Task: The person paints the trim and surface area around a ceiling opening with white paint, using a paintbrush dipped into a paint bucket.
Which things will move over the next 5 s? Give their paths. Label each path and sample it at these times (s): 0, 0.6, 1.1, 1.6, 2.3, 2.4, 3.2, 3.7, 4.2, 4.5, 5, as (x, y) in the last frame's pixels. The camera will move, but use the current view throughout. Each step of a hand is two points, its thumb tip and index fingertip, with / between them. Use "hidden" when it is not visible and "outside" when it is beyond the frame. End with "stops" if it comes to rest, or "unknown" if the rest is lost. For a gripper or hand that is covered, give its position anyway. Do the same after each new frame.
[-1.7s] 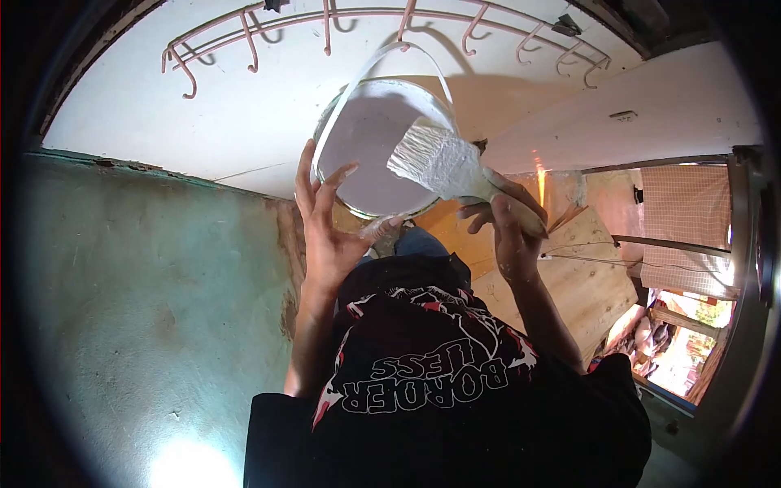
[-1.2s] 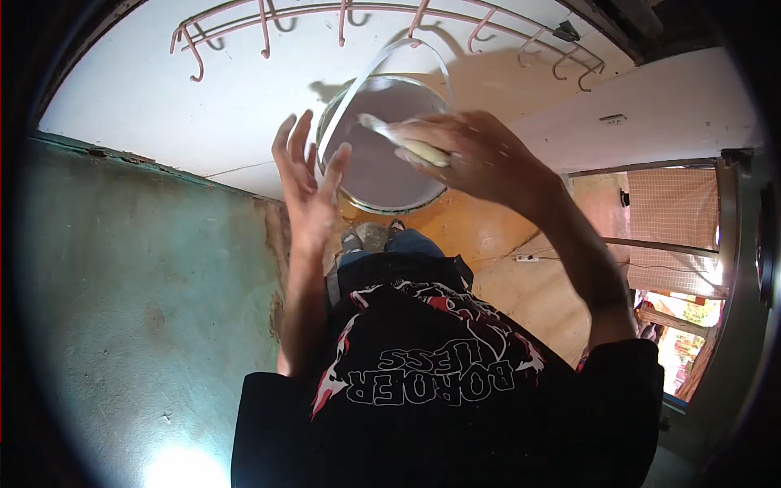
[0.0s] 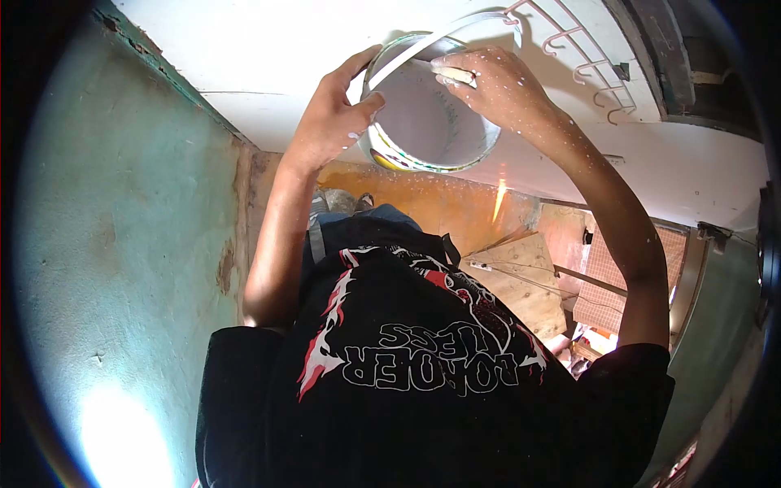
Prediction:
wide paintbrush with a pale handle: (444, 73) (452, 88) (442, 73) (437, 74) (434, 75) (433, 73) (438, 77) (417, 83) (499, 104) (524, 148) (514, 145)
left hand: (381, 96)/(381, 55) (389, 89)/(382, 51) (378, 94)/(380, 50) (381, 99)/(382, 55) (374, 99)/(375, 54) (373, 97)/(375, 52) (387, 106)/(365, 75) (370, 99)/(346, 74) (385, 95)/(358, 64) (403, 102)/(374, 66) (402, 111)/(372, 71)
right hand: (449, 81)/(441, 62) (457, 102)/(448, 85) (457, 91)/(443, 68) (455, 94)/(443, 70) (450, 93)/(444, 76) (449, 96)/(440, 70) (446, 85)/(446, 70) (420, 94)/(426, 82) (529, 124)/(523, 103) (540, 188)/(541, 163) (539, 184)/(534, 163)

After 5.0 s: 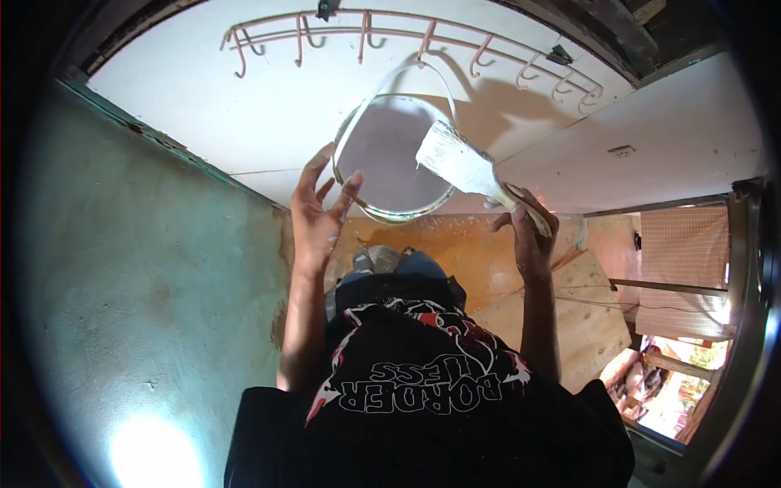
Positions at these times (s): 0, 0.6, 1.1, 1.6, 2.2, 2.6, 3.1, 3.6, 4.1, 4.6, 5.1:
wide paintbrush with a pale handle: (476, 174) (477, 171) (479, 168) (471, 163) (547, 156) hidden hidden hidden hidden hidden hidden
left hand: (359, 176)/(334, 148) (359, 181)/(336, 157) (374, 182)/(344, 164) (382, 181)/(352, 162) (288, 193)/(278, 176) (249, 197)/(252, 176) (224, 201)/(236, 179) (231, 169)/(244, 147) (220, 215)/(227, 195) (225, 199)/(236, 179) (200, 230)/(210, 213)
right hand: (510, 205)/(501, 185) (514, 198)/(504, 180) (510, 186)/(514, 166) (509, 179)/(501, 164) (583, 168)/(568, 159) unknown

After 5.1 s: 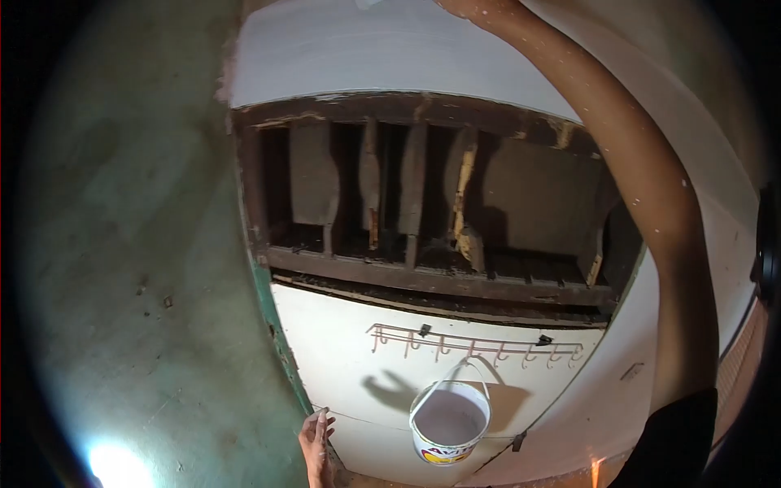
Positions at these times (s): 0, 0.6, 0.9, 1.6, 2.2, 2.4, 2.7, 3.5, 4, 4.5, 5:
wide paintbrush with a pale handle: (373, 4) (265, 12) outside outside (381, 17) (568, 46) (591, 32) (470, 52) (471, 32) (311, 75) (620, 104)
left hand: (322, 416)/(325, 413) (289, 449)/(290, 444) (258, 429)/(260, 424) (195, 403)/(198, 404) (192, 405)/(194, 400) stops
right hand: outside (254, 7)/outside outside outside (391, 8)/(387, 6) (587, 38)/(588, 37) (604, 31)/(601, 28) (477, 42)/(479, 48) (483, 38)/(489, 42) (301, 67)/(312, 70) (630, 92)/(629, 93)

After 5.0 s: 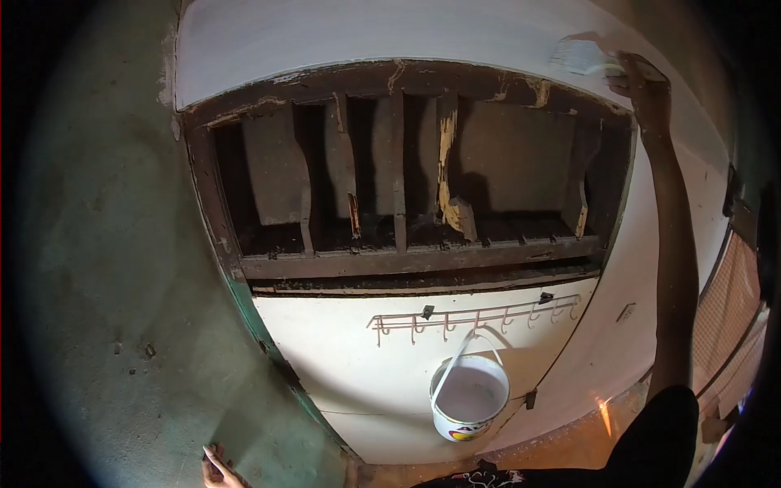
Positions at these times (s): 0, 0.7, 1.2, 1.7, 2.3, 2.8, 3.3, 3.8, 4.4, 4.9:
wide paintbrush with a pale handle: (603, 62) (232, 119) (446, 12) (625, 13) (660, 46) (682, 66) outside (687, 96) (620, 59) (701, 131)
right hand: (614, 52)/(609, 52) (271, 150)/(240, 142) unknown

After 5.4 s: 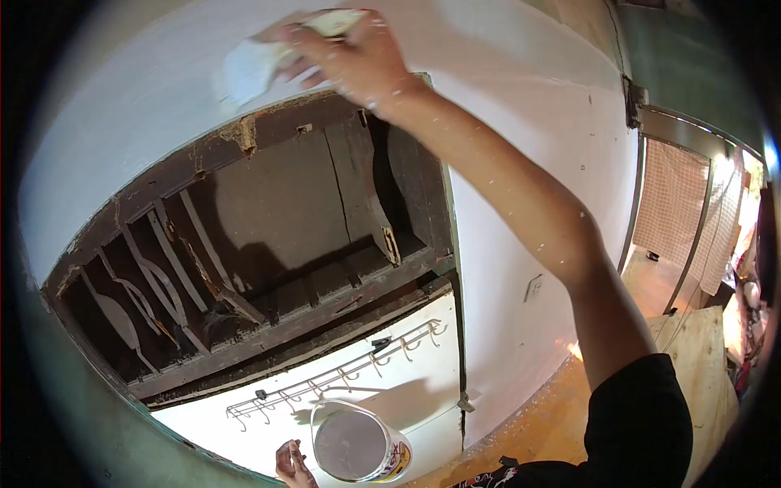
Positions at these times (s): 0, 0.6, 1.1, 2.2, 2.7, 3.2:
wide paintbrush with a pale handle: (278, 51) (607, 265) (444, 405) (344, 449) (362, 439) (381, 438)
left hand: (291, 448)/(296, 442) (293, 458)/(287, 456) (312, 455)/(310, 450) (328, 462)/(316, 453) (321, 465)/(312, 454) (326, 460)/(315, 453)
right hand: (292, 33)/(293, 39) (626, 275)/(620, 277) (478, 372)/(460, 381) (347, 452)/(350, 447) (379, 441)/(369, 435) (401, 442)/(392, 435)

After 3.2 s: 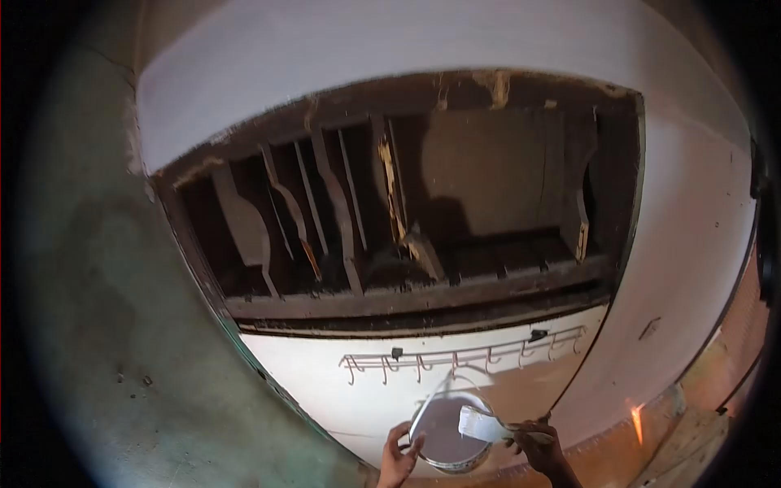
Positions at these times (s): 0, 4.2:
wide paintbrush with a pale handle: (495, 429) (511, 436)
left hand: (426, 437)/(415, 427) (416, 425)/(417, 404)
right hand: (513, 438)/(508, 429) (507, 470)/(541, 444)

